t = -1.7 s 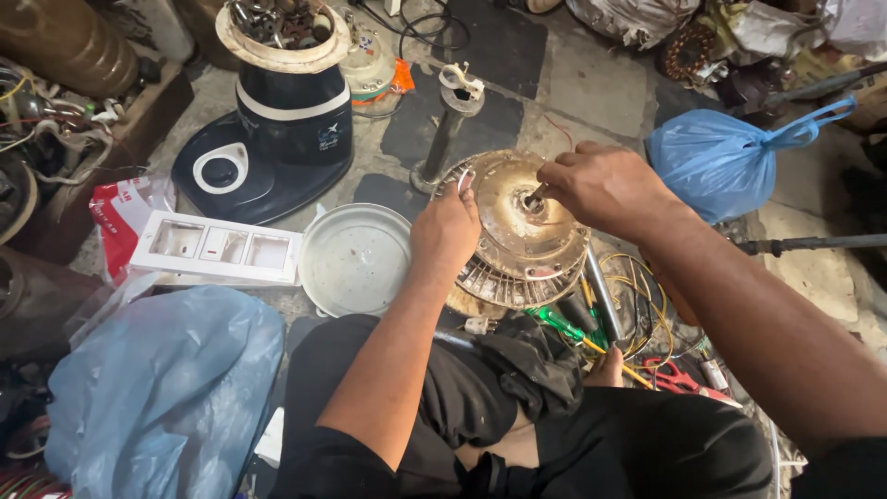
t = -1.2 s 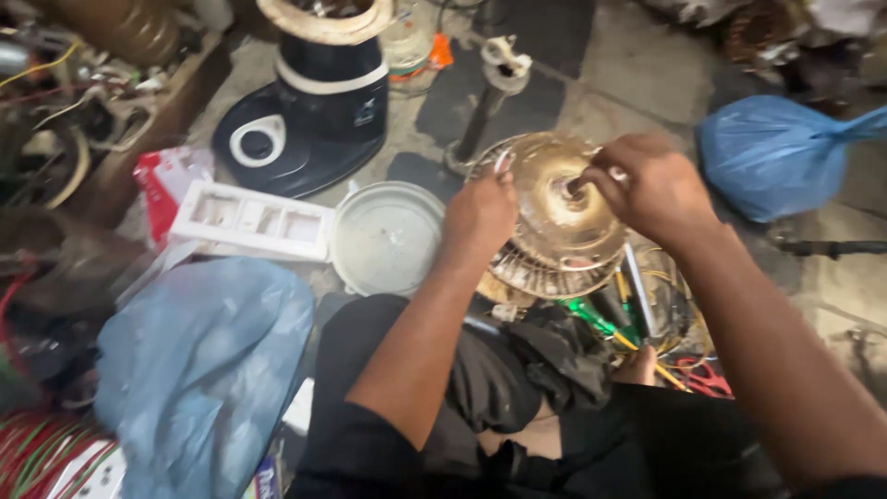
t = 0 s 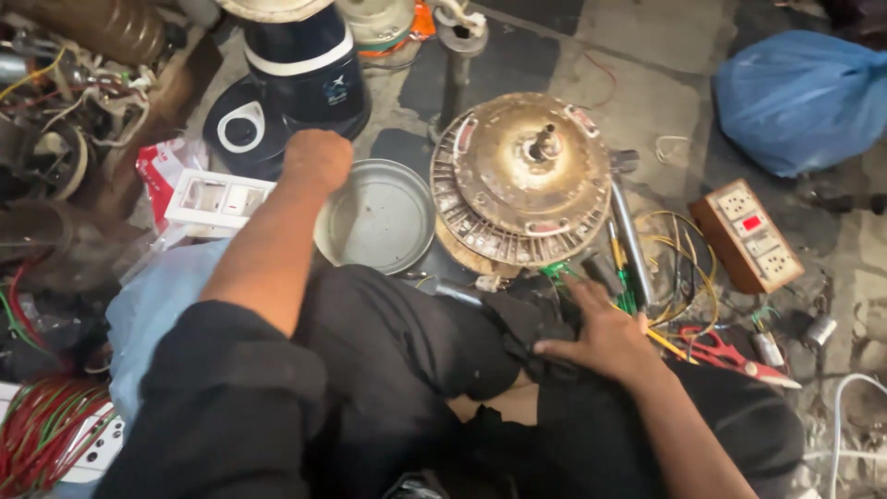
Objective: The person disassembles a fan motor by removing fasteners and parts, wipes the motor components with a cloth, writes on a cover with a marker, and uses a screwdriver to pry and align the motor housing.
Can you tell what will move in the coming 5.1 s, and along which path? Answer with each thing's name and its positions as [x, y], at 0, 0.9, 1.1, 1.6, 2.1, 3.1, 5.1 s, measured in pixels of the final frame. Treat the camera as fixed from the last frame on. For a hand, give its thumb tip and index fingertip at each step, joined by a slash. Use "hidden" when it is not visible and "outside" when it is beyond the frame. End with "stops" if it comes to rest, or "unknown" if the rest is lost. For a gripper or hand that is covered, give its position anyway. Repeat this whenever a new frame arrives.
white round metal fan cover: [374, 218] [374, 218] [364, 202] [625, 137] [706, 158] [625, 193] [542, 261]
dark wiping cloth: [538, 322] [557, 309] [614, 272] [669, 140] [802, 164] [820, 289] hidden
left hand: [334, 163]/[334, 164] [340, 245]/[341, 252] [309, 215]/[302, 231] [558, 124]/[526, 129] [638, 149]/[613, 138] [539, 128]/[580, 116] [507, 295]/[503, 291]
right hand: [537, 342]/[561, 269] [568, 293]/[573, 275] [646, 268]/[649, 240] [703, 122]/[753, 113] [790, 197]/[784, 166] [883, 246]/[869, 237] unknown

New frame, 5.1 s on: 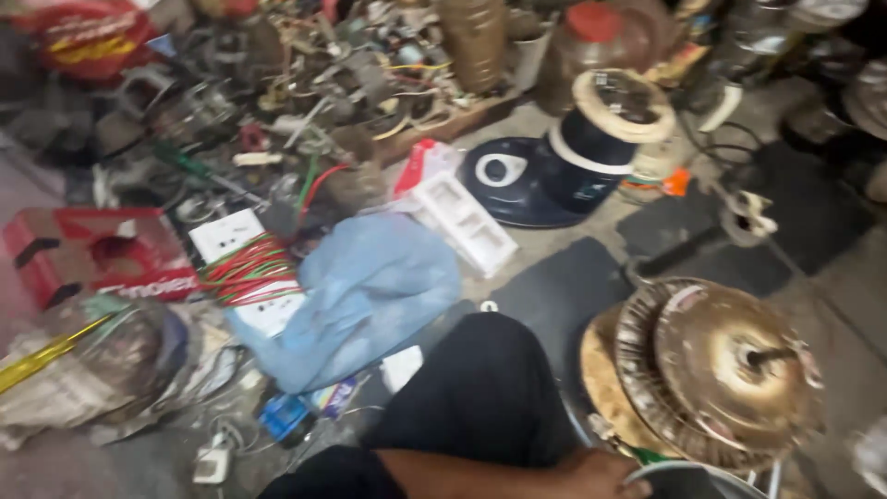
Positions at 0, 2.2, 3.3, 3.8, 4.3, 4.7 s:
white round metal fan cover: [693, 484] [763, 450] [802, 441] [755, 442] [717, 427] [723, 387]
left hand: [644, 489]/[633, 478] [739, 412]/[735, 404] [797, 488]/outside [781, 476]/[805, 492] [792, 467]/[819, 478] [792, 472]/[818, 485]

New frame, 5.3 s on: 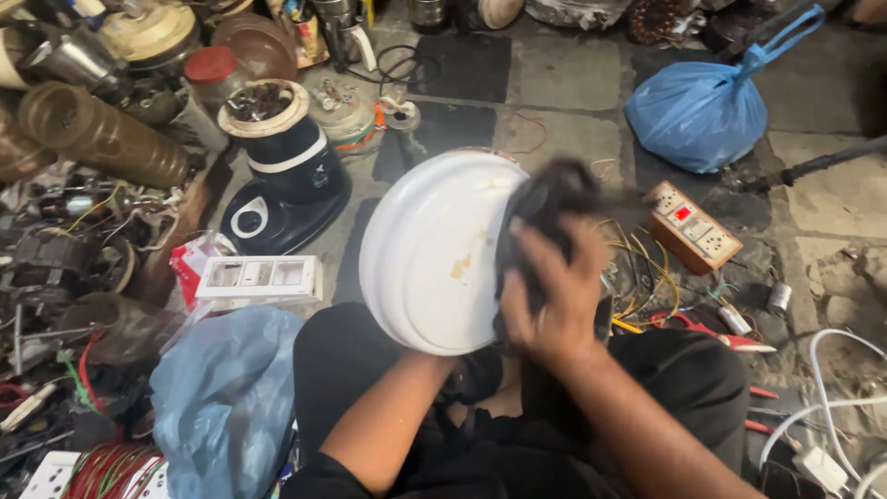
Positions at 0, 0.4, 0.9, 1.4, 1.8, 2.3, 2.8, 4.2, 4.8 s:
white round metal fan cover: [446, 252] [517, 236] [554, 210] [524, 199] [495, 151] [388, 164] [366, 183] [428, 264] [369, 223]
dark wiping cloth: [547, 229] [558, 144] [599, 315] [552, 216] [486, 220] [469, 367] stops
left hand: [481, 242]/[504, 232] [503, 241]/[506, 235] [483, 211]/[496, 219] [459, 215]/[467, 222] [431, 200]/[437, 198] [389, 223]/[383, 211] [371, 236]/[368, 233] [394, 310]/[400, 307] [364, 285]/[384, 286]
right hand: [518, 274]/[522, 231] [558, 207]/[562, 156] [640, 230]/[641, 212] [539, 242]/[532, 193] [495, 249]/[492, 226] [526, 312]/[529, 292] [484, 345]/[483, 317] [747, 422]/[774, 394] [702, 393]/[706, 377]

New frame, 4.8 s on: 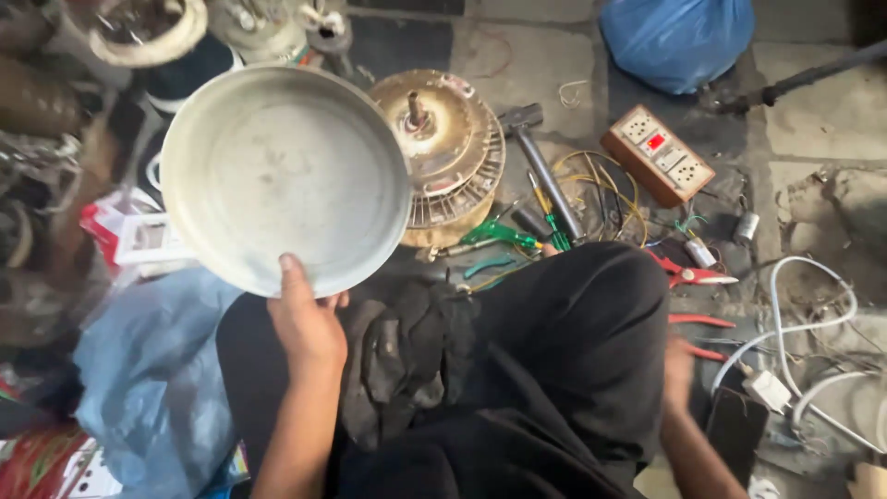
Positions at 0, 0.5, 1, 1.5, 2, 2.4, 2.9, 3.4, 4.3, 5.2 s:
white round metal fan cover: [287, 182] [358, 142] [380, 132] [388, 135] [386, 91] [385, 31] [355, 31] [483, 150] stops
dark marker with blue tip: hidden hidden [596, 202] [596, 202] [658, 176] [472, 228] [484, 249] [533, 159] [469, 144] [486, 132]
left hand: [286, 257]/[314, 255] [339, 222]/[332, 206] [330, 196]/[345, 200] [336, 192]/[348, 178] [352, 168]/[373, 186] [398, 122]/[413, 125] [374, 139]/[375, 138] [412, 193]/[416, 171] [421, 206]/[427, 177] [420, 210]/[432, 183]
right hand: [660, 344]/[665, 328] [599, 255]/[603, 246] [583, 228]/[595, 232] [564, 247]/[584, 252] [652, 174]/[672, 153] [494, 236]/[476, 221] [481, 270]/[487, 239] [542, 195]/[526, 138] [444, 151]/[457, 132] [462, 137]/[476, 118]

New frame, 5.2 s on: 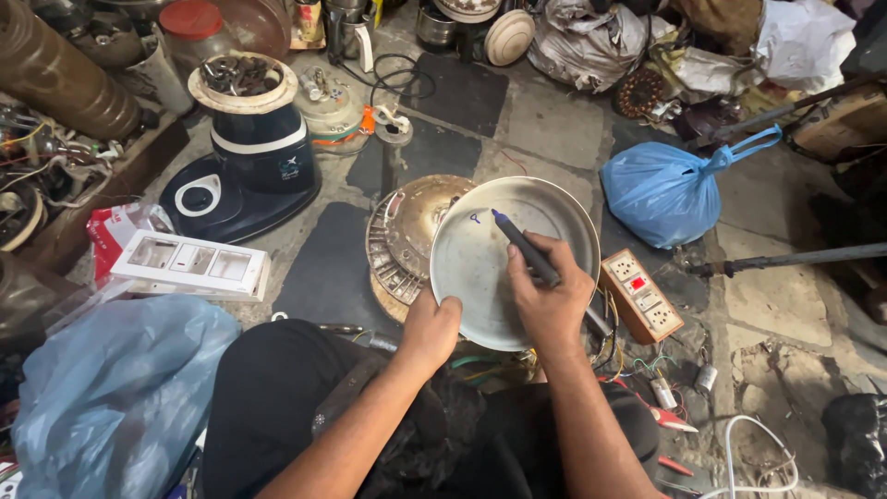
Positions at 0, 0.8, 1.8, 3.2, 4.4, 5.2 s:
white round metal fan cover: [514, 263] [516, 263] [518, 265] [515, 264] [402, 165] [310, 186]
dark marker with blue tip: [525, 247] [550, 246] [558, 246] [539, 260] [513, 349] [498, 355]
left hand: [450, 299]/[464, 276] [453, 303]/[468, 281] [454, 303]/[467, 282] [450, 302]/[462, 275] [426, 241]/[426, 254] [295, 235]/[312, 256]
right hand: [512, 249]/[527, 237] [538, 247]/[554, 234] [544, 246]/[560, 236] [527, 260]/[537, 249] [517, 354]/[524, 338] [496, 378]/[502, 345]

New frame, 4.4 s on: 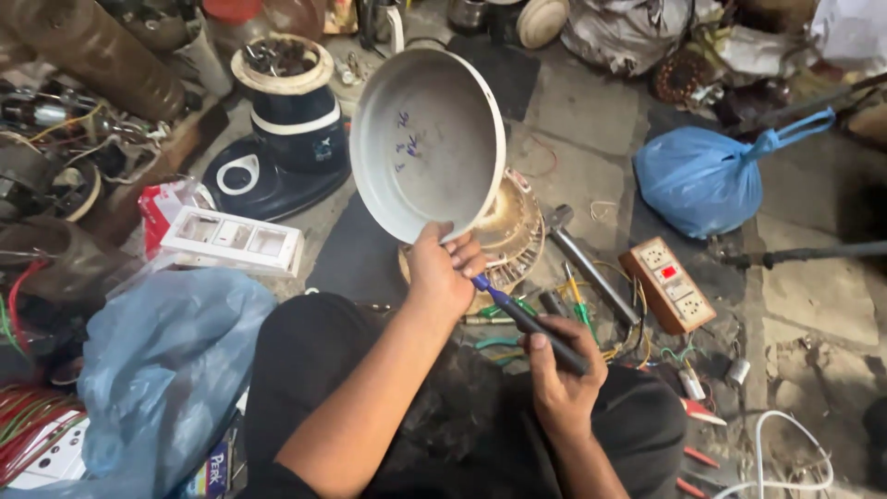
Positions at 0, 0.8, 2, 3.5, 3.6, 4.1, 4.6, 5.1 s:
white round metal fan cover: [427, 146] [336, 166] [320, 184] [489, 232] [490, 230] [513, 227] [531, 233] [530, 235]
round brownish fan motor with shaft: [502, 222] [502, 222] [434, 205] [599, 256] [595, 255] [582, 252] [569, 245] [565, 245]
dark marker with blue tip: [534, 327] [515, 336] hidden [518, 342] stops
left hand: [449, 222]/[449, 234] [322, 214]/[337, 235] [302, 222]/[297, 218] [446, 235]/[440, 230] [446, 237]/[438, 224] [499, 209]/[485, 169] [532, 212]/[526, 183] [524, 212]/[524, 185]
right hand: [537, 334]/[544, 318] [515, 360]/[521, 328] [462, 186]/[490, 169] [628, 260]/[609, 233] [631, 260]/[612, 232] [606, 256]/[585, 240] [592, 249]/[574, 219] [586, 247]/[572, 219]

